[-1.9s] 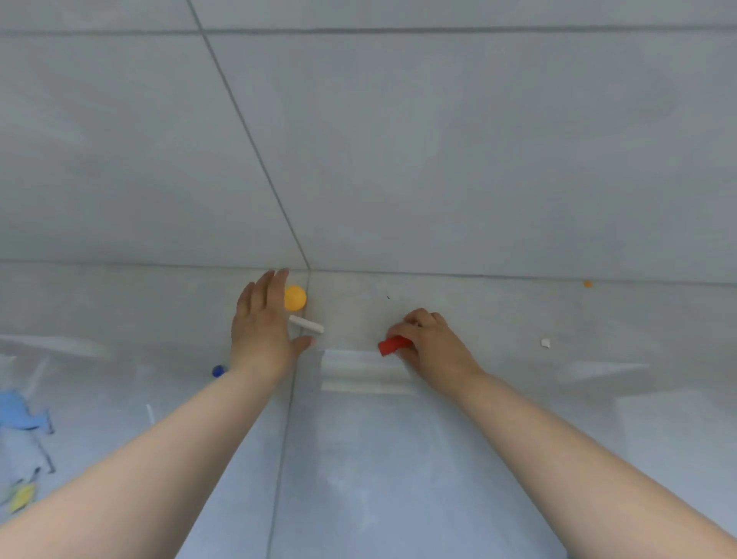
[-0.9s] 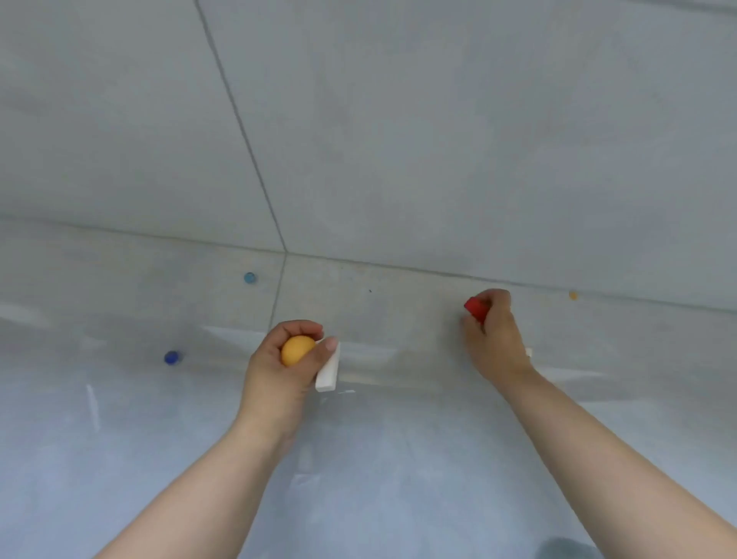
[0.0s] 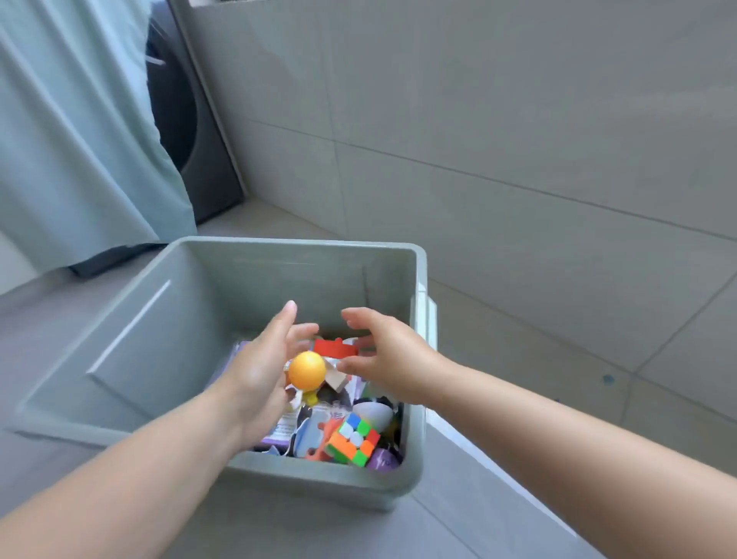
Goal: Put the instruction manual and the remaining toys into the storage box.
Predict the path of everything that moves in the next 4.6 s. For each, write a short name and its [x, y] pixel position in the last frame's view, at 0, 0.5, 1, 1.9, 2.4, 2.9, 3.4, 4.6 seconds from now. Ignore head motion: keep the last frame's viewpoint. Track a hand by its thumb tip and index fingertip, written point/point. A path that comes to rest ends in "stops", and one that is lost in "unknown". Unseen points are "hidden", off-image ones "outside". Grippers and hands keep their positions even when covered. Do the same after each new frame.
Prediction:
yellow ping-pong ball: [306, 370] [312, 464] stops
white rectangular block: [335, 377] [301, 423] stops
dark blue marble: [553, 404] [553, 404] [553, 404] [600, 387] [554, 387] [520, 245] hidden hidden
pale blue sea animal cutout: [424, 380] [424, 380] [424, 380] [435, 383] [432, 405] [512, 290] hidden hidden
blue dolphin cutout: [424, 358] [424, 358] [424, 358] [424, 358] [424, 358] hidden hidden [451, 387]
small yellow-green fish cutout: [443, 415] [443, 415] [443, 415] [443, 415] [443, 415] [443, 415] [443, 415] [493, 390]
left hand: [292, 304]/[330, 323] [435, 376]/[433, 381] [517, 412]/[494, 397] [448, 382]/[428, 367] [441, 417]/[425, 401] [527, 304]/[496, 267] [344, 314]/[340, 290] [510, 391]/[492, 376]
right hand: [335, 358]/[337, 310] [610, 364]/[594, 322] [584, 419]/[573, 397] [601, 389]/[595, 380] [550, 393]/[552, 379] [516, 254]/[520, 235] [390, 317]/[367, 303] [480, 407]/[467, 393]

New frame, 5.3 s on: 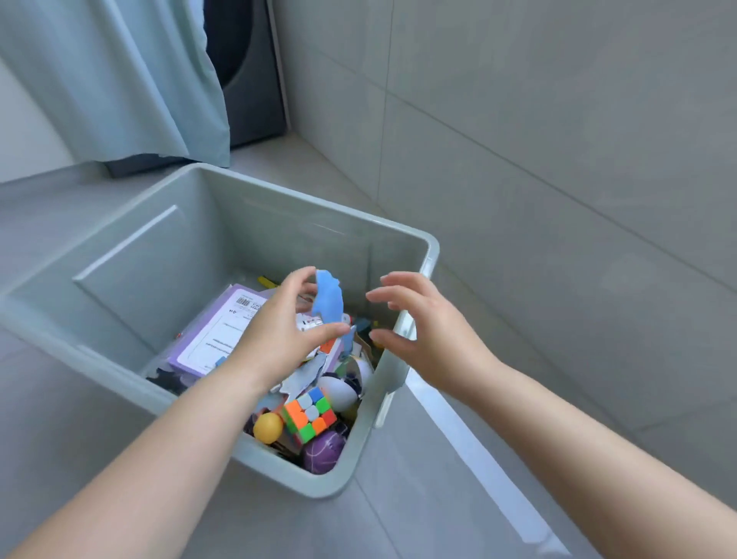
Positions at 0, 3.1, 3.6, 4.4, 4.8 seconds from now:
blue dolphin cutout: [328, 300] [267, 392] stops
small yellow and blue marbles: hidden [408, 265] [418, 250] [451, 202] hidden
white ping-pong ball: hidden hidden hidden [423, 188] [303, 269]
gray-green storage box: [236, 323] [246, 343] [249, 353] [239, 365] [263, 333]
left hand: [352, 324]/[322, 265] [436, 208]/[375, 199] [440, 206]/[374, 191] [427, 241]/[373, 221] [338, 411]/[314, 399]
right hand: [374, 330]/[367, 297] [404, 253]/[405, 250] unknown

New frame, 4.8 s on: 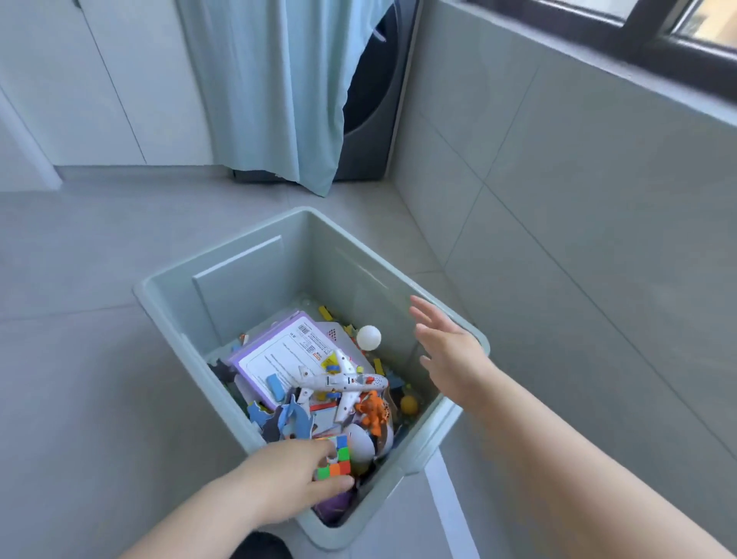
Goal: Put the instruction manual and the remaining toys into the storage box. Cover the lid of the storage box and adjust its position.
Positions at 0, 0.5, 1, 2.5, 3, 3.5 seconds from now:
white ping-pong ball: [368, 338] [302, 300] hidden hidden hidden hidden
gray-green storage box: [311, 363] [291, 352] [349, 385] hidden hidden hidden
left hand: [362, 483]/[343, 456] [241, 375]/[182, 371] [266, 411]/[260, 360] unknown
right hand: [414, 330]/[404, 297] [385, 462]/[409, 463] [420, 517]/[421, 515] unknown

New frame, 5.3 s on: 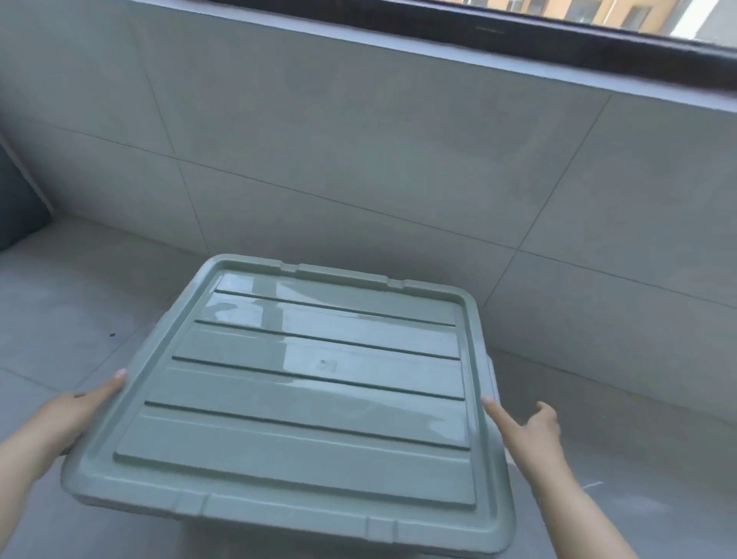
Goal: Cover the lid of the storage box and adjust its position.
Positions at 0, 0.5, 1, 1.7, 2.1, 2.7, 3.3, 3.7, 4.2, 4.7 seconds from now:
gray-green storage box: hidden hidden [300, 457] [300, 457] [300, 457] [300, 457] [300, 457] [300, 457] [339, 444] [407, 413]
gray-green ribbed box lid: hidden hidden hidden [320, 385] [316, 383] [327, 382] [327, 381] [324, 386] [352, 375] [418, 330]

